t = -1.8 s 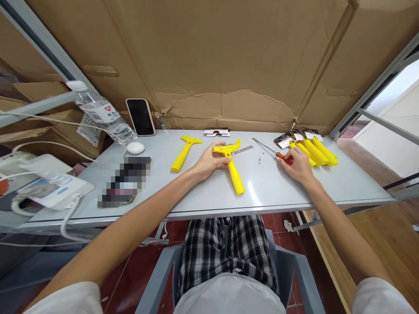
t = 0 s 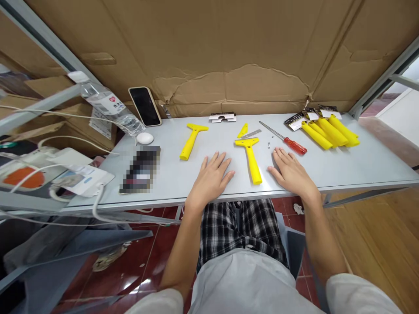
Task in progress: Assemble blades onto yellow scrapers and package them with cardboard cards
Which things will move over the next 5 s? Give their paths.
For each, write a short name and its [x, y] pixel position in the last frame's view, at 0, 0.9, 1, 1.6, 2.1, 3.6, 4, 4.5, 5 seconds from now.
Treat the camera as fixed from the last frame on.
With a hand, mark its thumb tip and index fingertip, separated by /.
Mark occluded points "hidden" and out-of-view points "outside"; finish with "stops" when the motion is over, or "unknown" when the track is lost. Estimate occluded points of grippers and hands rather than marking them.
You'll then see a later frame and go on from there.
left hand: [232, 172]/[232, 161] [228, 170]/[230, 160] [228, 171]/[230, 160] [228, 171]/[228, 160] [227, 170]/[228, 160] [228, 170]/[228, 160] [228, 171]/[228, 160] [223, 159]/[224, 152] [214, 123]/[219, 117]

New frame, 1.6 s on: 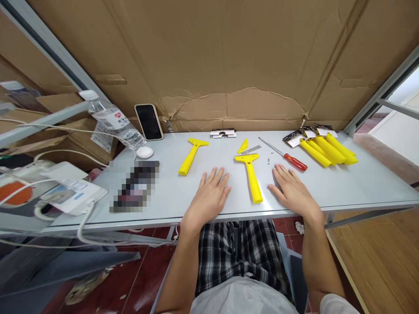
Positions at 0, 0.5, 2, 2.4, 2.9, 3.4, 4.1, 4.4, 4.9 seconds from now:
black and white cardboard card: [223, 134] [223, 134] [223, 134] [223, 134] [223, 134] [224, 134] [234, 144] [232, 176] [242, 204]
left hand: [228, 187]/[228, 175] [227, 187]/[228, 175] [228, 187]/[229, 175] [228, 187]/[228, 176] [224, 175]/[225, 168] [216, 138]/[220, 132] [230, 154]/[222, 140] [239, 190]/[219, 185] [267, 223]/[259, 212]
right hand: [268, 185]/[272, 170] [269, 186]/[272, 170] [269, 185]/[272, 171] [271, 185]/[271, 173] [271, 185]/[269, 174] [270, 186]/[268, 175] [272, 185]/[269, 176] [258, 208]/[258, 202] [259, 215]/[254, 212]

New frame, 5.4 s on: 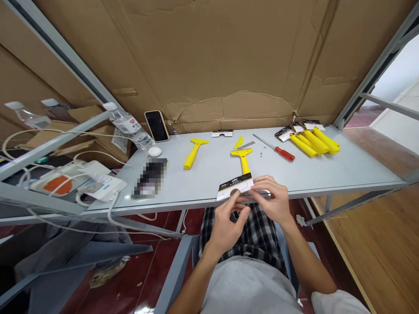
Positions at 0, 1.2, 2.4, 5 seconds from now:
black and white cardboard card: [236, 188] [246, 192] [249, 185] [241, 174]
left hand: [247, 206]/[246, 192] [237, 200]/[238, 199] [238, 191]/[240, 191] [240, 184]/[244, 176]
right hand: [250, 190]/[250, 190] [254, 198]/[247, 187] [237, 167]/[234, 161] [246, 155]/[245, 158]

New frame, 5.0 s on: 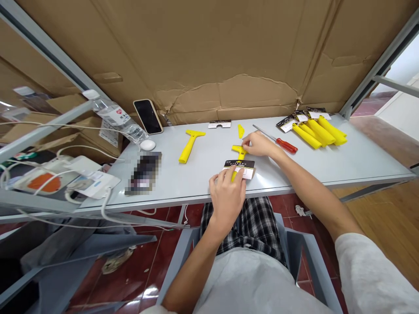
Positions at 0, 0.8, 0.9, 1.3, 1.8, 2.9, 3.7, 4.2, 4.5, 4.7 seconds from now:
yellow scraper: [239, 160] [235, 173] [235, 174] [237, 173] [240, 172] [240, 172] [240, 172] [242, 171] [241, 164] [241, 163]
black and white cardboard card: [240, 168] [236, 162] [236, 163] [235, 160] [237, 158] [240, 154] [240, 153] [241, 152] [239, 146] [236, 146]
left hand: [240, 179]/[243, 170] [232, 184]/[234, 178] [233, 184]/[236, 179] [237, 185]/[240, 181] [238, 186]/[241, 182] [240, 188]/[242, 186] [232, 181]/[235, 177] [247, 176]/[250, 165] [248, 166]/[247, 157] [249, 165]/[246, 156]
right hand: [246, 148]/[244, 150] [241, 172]/[241, 170] [242, 173]/[242, 174] [247, 168]/[246, 171] [253, 162]/[249, 161] [255, 153]/[252, 152] [258, 162]/[256, 156] [258, 168]/[255, 160] [254, 167]/[254, 156] [252, 165]/[249, 153]

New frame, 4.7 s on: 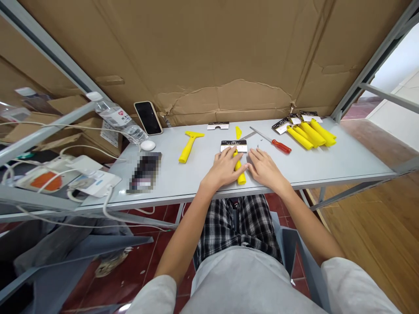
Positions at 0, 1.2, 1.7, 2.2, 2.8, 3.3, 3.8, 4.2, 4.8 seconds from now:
left hand: [246, 165]/[243, 156] [227, 157]/[225, 147] [220, 169]/[218, 159] stops
right hand: [248, 165]/[246, 154] [244, 172]/[241, 159] [249, 167]/[253, 154] stops

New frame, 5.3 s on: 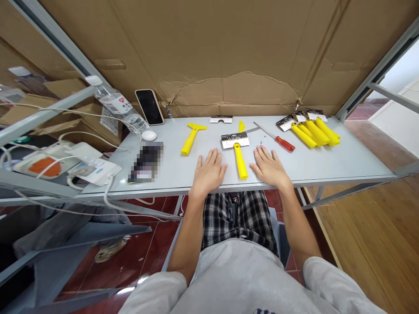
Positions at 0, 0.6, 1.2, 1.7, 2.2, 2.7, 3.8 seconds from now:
yellow scraper: [239, 156] [239, 156] [239, 158] [241, 162] [266, 158] [295, 136] hidden
black and white cardboard card: [235, 140] [235, 140] [234, 139] [233, 143] [251, 139] [284, 120] [279, 124]
left hand: [224, 164]/[220, 153] [225, 164]/[222, 153] [227, 152]/[226, 153] [226, 156]/[227, 152] [222, 163]/[225, 160] [223, 163]/[225, 161] [201, 152]/[203, 152]
right hand: [251, 163]/[254, 151] [251, 164]/[255, 151] [236, 142]/[240, 148] [236, 150]/[236, 147] [259, 149]/[254, 145] [288, 127]/[286, 122] [276, 119]/[277, 117]

